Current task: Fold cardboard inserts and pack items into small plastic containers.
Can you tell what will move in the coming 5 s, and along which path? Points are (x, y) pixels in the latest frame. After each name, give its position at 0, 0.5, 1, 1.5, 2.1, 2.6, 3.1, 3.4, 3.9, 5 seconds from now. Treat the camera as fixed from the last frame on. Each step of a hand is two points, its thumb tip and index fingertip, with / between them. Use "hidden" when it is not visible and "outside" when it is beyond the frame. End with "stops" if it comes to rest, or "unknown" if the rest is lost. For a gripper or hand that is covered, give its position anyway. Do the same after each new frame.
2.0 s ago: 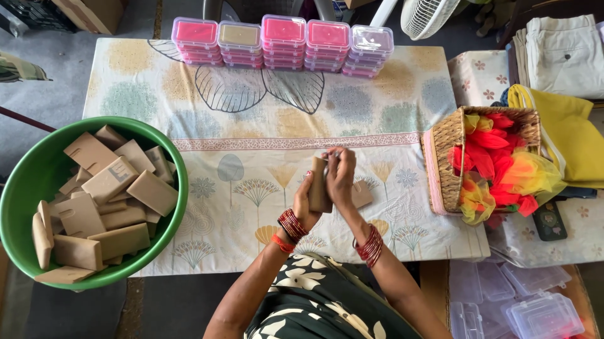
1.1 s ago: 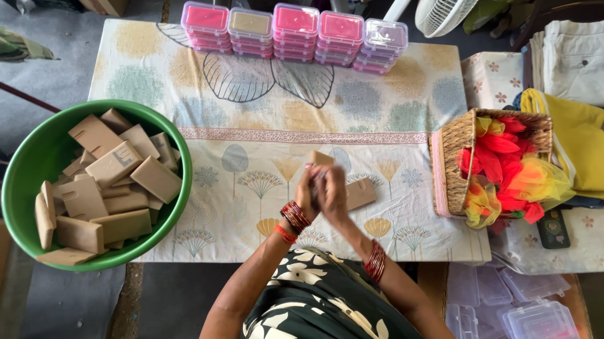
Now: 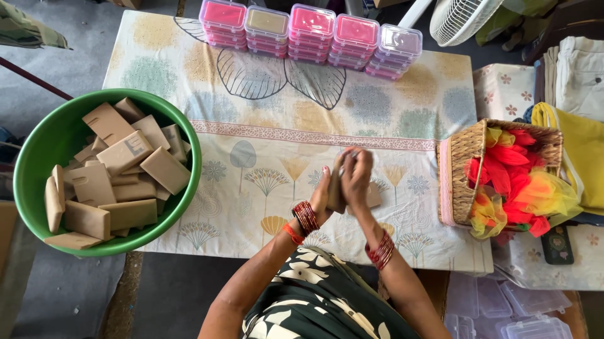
tan slotted cardboard insert: (336, 185) (337, 187) (339, 187) (342, 189) (337, 184) (334, 183) (335, 183) (331, 167) (326, 169) (327, 178)
crumpled patterned rag: (348, 165) (348, 166) (350, 164) (353, 163) (353, 160) (349, 160) (352, 163) (328, 186) (322, 190) (332, 183)
left hand: (324, 166)/(347, 167) (320, 165)/(347, 164) (322, 166)/(348, 164) (326, 165)/(354, 166) (319, 163)/(348, 157) (323, 164)/(342, 155) (329, 169)/(345, 165) (318, 166)/(337, 170) (312, 167)/(335, 173) (308, 167)/(339, 172)
right hand: (351, 154)/(349, 153) (350, 156)/(347, 158) (350, 155)/(351, 155) (352, 154)/(354, 153) (352, 152)/(352, 154) (349, 152)/(349, 153) (351, 156)/(351, 156) (328, 178)/(329, 175) (320, 186)/(321, 184) (328, 177)/(329, 177)

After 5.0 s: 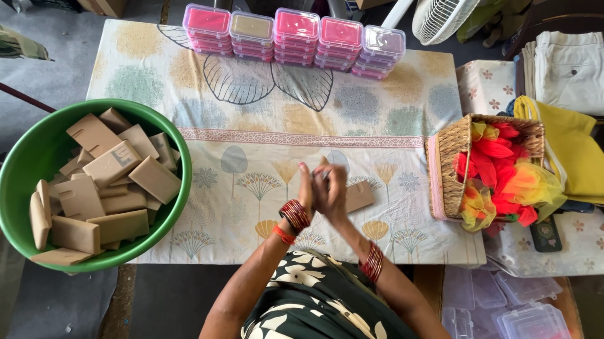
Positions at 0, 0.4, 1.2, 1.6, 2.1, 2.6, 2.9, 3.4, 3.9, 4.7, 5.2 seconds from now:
tan slotted cardboard insert: (318, 175) (316, 167) (326, 184) (321, 191) (318, 192) (312, 164) (316, 180) (320, 184) (321, 181) (314, 164) (313, 164)
crumpled patterned rag: (323, 179) (316, 191) (342, 161) (327, 160) (321, 165) (313, 185) (330, 157) (332, 160) (336, 158) (316, 185) (315, 187)
left hand: (299, 165)/(330, 169) (295, 162)/(323, 174) (322, 169)/(332, 166) (318, 171)/(333, 171) (314, 173)/(326, 179) (299, 162)/(321, 172) (305, 165)/(321, 161) (304, 164)/(324, 156) (302, 162)/(327, 156) (293, 161)/(319, 169) (289, 160)/(323, 167)
right hand: (319, 173)/(319, 173) (315, 182)/(316, 180) (344, 152)/(343, 153) (328, 148)/(327, 152) (321, 154)/(320, 156) (306, 181)/(308, 181) (328, 150)/(329, 151) (330, 154)/(331, 155) (332, 151)/(333, 150) (312, 180)/(312, 178) (309, 184)/(313, 181)

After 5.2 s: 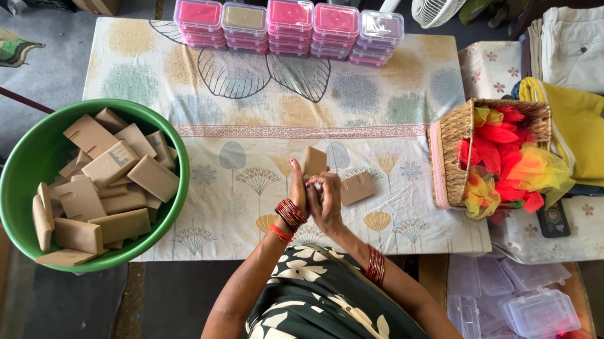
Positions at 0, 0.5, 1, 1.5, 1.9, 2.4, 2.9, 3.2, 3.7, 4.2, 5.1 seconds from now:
tan slotted cardboard insert: (314, 164) (312, 166) (316, 165) (319, 172) (325, 182) (325, 183) (331, 186) (328, 168) (330, 165) (337, 166) (337, 170)
crumpled patterned rag: (316, 187) (315, 194) (317, 186) (327, 175) (343, 163) (339, 159) (345, 158) (323, 186) (325, 186) (331, 189) (350, 181)
left hand: (290, 161)/(324, 166) (283, 162)/(316, 161) (289, 164)/(318, 171) (300, 163)/(325, 160) (318, 167)/(335, 166) (319, 168)/(334, 164) (322, 170)/(339, 166) (314, 168)/(333, 172) (316, 173)/(333, 181) (323, 166)/(341, 171) (338, 168)/(346, 163)
right hand: (310, 185)/(313, 182) (308, 190)/(311, 187) (313, 179)/(315, 177) (324, 174)/(325, 171) (341, 155)/(341, 155) (337, 154)/(338, 152) (344, 152)/(346, 151) (318, 181)/(322, 179) (320, 185)/(322, 183) (325, 185)/(328, 182) (345, 175)/(347, 172)

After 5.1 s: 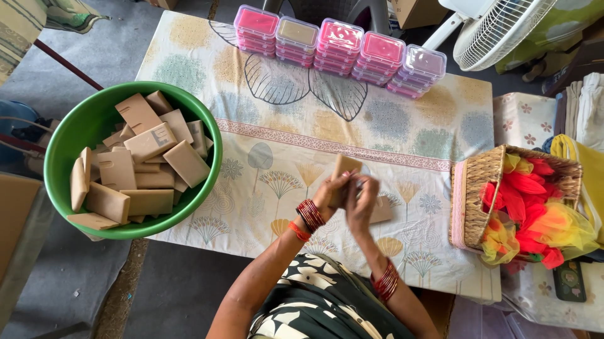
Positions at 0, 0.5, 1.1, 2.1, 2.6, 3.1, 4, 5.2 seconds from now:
tan slotted cardboard insert: (344, 177) (338, 179) (340, 180) (351, 164) (378, 164) (377, 159) (390, 175) (312, 233)
crumpled patterned rag: (357, 189) (356, 175) (351, 188) (310, 192) (314, 196) (319, 189) (348, 171) (387, 205)
left hand: (346, 175)/(354, 172) (336, 179)/(333, 168) (326, 177)/(323, 167) (287, 174)/(299, 185) (285, 179)/(301, 188) (289, 178)/(303, 182) (311, 178)/(330, 179) (255, 233)/(253, 225)
right hand: (352, 182)/(354, 181) (355, 171)/(354, 168) (347, 184)/(342, 182) (302, 191)/(303, 187) (303, 192)/(304, 188) (307, 187)/(308, 183) (334, 172)/(338, 169) (400, 198)/(409, 188)

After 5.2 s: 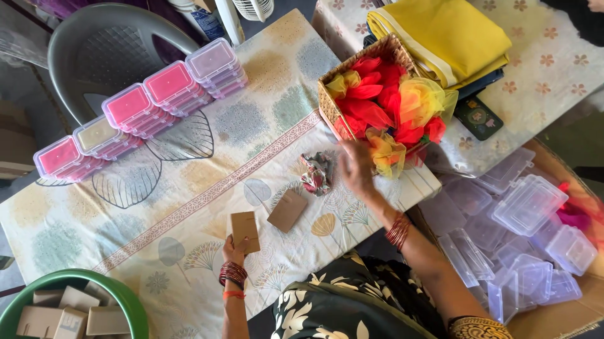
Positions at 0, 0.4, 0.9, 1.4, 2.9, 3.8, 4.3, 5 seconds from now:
tan slotted cardboard insert: (244, 232) (305, 177) stops
red mesh fabric piece: (370, 115) (358, 115) (387, 113) (254, 188) (214, 176) (268, 166) (257, 190) (249, 175)
left hand: (246, 238)/(242, 232) (227, 251)/(221, 242) (226, 255)/(222, 247) (252, 213)/(234, 187) (215, 163)/(231, 159) (211, 184)/(212, 187) (258, 178)/(258, 154) (198, 173)/(198, 172)
right hand: (340, 154)/(341, 141) (370, 122)/(370, 118) (405, 107)/(404, 108) (266, 170)/(264, 166) (235, 206)/(234, 185) (308, 147)/(305, 150) (261, 160)/(257, 157) (303, 153)/(305, 151)

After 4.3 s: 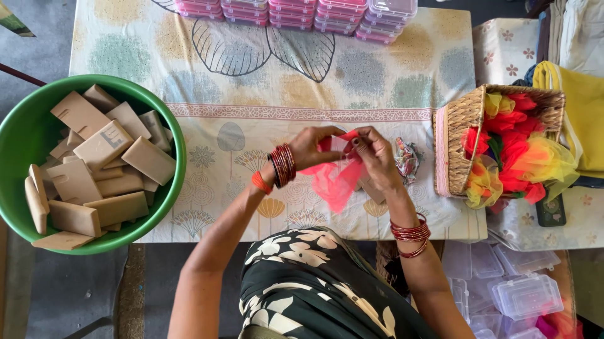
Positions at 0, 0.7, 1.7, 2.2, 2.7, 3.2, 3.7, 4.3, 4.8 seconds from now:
tan slotted cardboard insert: (354, 168) (354, 168) (354, 168) (354, 168) (354, 168) (354, 168) (347, 153) (381, 133) (320, 152)
red mesh fabric piece: (337, 172) (321, 151) (316, 156) (308, 162) (307, 155) (313, 148) stops
left hand: (342, 160)/(347, 135) (272, 134)/(269, 132) (322, 110)/(321, 80) (290, 126)/(275, 122) (283, 113)/(270, 114) (275, 137)/(260, 128) (272, 164)/(264, 150) (302, 187)/(309, 185) (314, 206)/(313, 203)
right hand: (353, 142)/(348, 138) (384, 147)/(385, 145) (331, 187)/(327, 187) (345, 129)/(351, 118) (336, 112)/(339, 113) (351, 124)/(360, 115) (348, 158)/(356, 131) (392, 137)/(396, 139) (334, 149)/(334, 149)

